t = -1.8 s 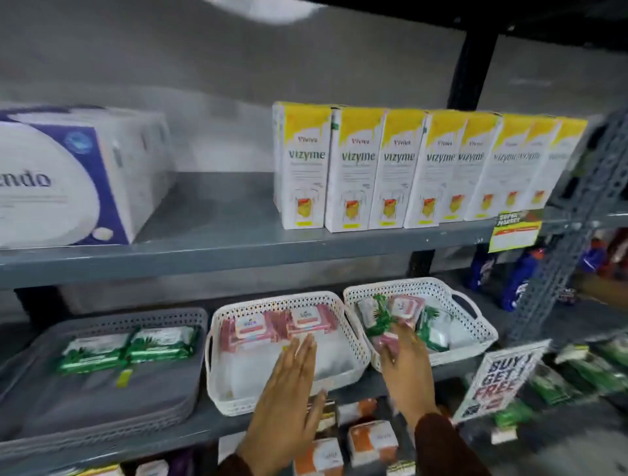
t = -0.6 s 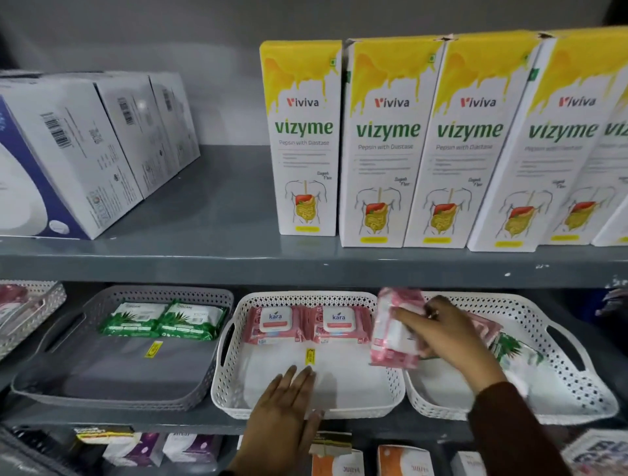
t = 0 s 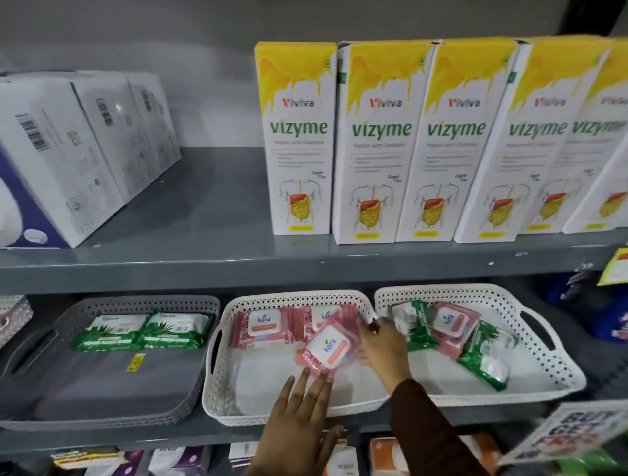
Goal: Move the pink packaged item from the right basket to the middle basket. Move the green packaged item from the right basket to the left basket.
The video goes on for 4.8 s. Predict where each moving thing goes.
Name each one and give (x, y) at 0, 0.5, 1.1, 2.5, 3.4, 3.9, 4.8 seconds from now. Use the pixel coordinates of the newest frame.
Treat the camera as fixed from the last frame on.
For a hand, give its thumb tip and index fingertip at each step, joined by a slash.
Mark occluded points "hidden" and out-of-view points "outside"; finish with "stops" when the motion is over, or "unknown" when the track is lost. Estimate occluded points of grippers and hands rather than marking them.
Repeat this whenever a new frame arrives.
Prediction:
pink Kara wipes pack: (451, 326) (452, 326) (453, 296) (264, 351) stops
green and white wipes pack: (488, 354) (488, 354) (488, 354) (496, 344) (311, 314) (160, 337) (169, 358)
left hand: (339, 426)/(325, 385) (387, 434)/(371, 390) (309, 429)/(298, 385) (399, 446)/(388, 396) (252, 442)/(247, 403) (134, 442)/(138, 402) (305, 430)/(292, 397)
right hand: (355, 321)/(361, 332) (451, 350)/(448, 319) (434, 304)/(470, 300) (466, 350)/(491, 353) (301, 342)/(317, 305) (148, 371)/(161, 342) (391, 337)/(387, 327)

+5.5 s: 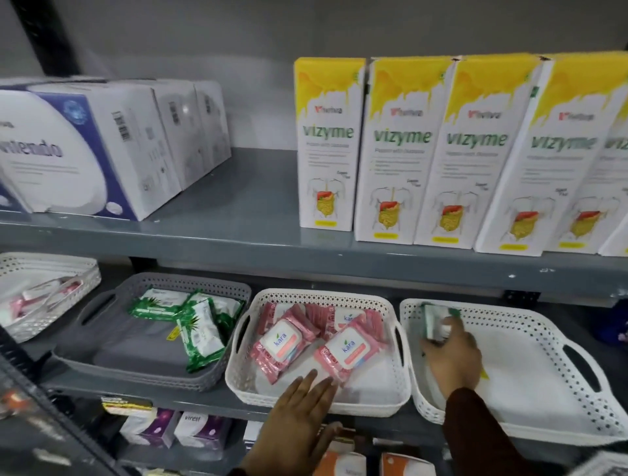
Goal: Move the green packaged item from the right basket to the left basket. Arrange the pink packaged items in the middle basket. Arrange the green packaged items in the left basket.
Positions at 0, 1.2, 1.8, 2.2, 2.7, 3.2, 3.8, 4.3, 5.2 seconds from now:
pink Kara wipes pack: (348, 348) (348, 348) (334, 352) (340, 366) (333, 355) (291, 350) stops
pink Kara wipes pack: (284, 342) (284, 342) (286, 334) (286, 361) (284, 354) (260, 350) stops
green and white wipes pack: (201, 334) (201, 334) (201, 334) (201, 334) (201, 334) (201, 334) (187, 337) (184, 344) (181, 335)
green and white wipes pack: (441, 326) (131, 328) (131, 328) (131, 328) (131, 328) (113, 323) (148, 344) (149, 345) (141, 332)
left hand: (338, 426)/(334, 394) (129, 379)/(134, 377) (288, 352)/(278, 328) (283, 370)/(299, 351) (276, 352)/(301, 331) (132, 342)/(143, 326) (111, 348)/(137, 323) (114, 340)/(138, 332) (136, 346)/(153, 313)
right hand: (422, 345)/(441, 327) (127, 342)/(138, 322) (334, 366)/(334, 337) (335, 370)/(345, 346) (331, 371)/(340, 345) (196, 338)/(204, 322) (176, 354)/(180, 331) (195, 357)/(174, 329) (145, 349)/(170, 313)

